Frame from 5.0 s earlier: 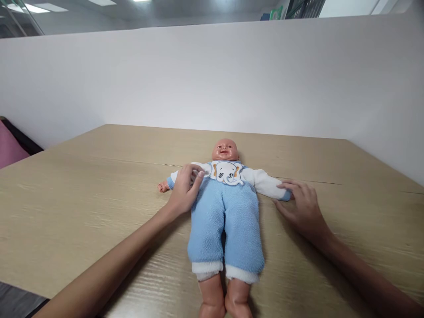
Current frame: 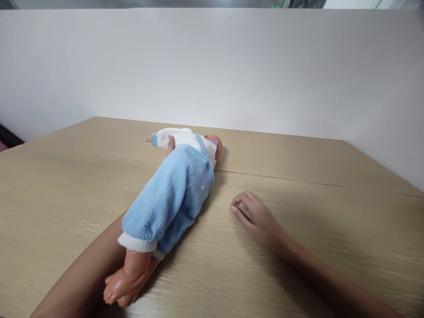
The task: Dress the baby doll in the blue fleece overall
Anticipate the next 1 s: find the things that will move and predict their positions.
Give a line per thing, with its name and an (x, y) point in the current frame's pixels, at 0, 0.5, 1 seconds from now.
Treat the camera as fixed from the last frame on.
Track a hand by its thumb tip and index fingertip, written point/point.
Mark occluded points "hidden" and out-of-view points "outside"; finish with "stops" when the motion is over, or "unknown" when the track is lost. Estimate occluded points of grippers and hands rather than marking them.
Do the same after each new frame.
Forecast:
right hand: (236, 208)/(235, 210) (261, 233)/(271, 247) (258, 238)/(264, 245)

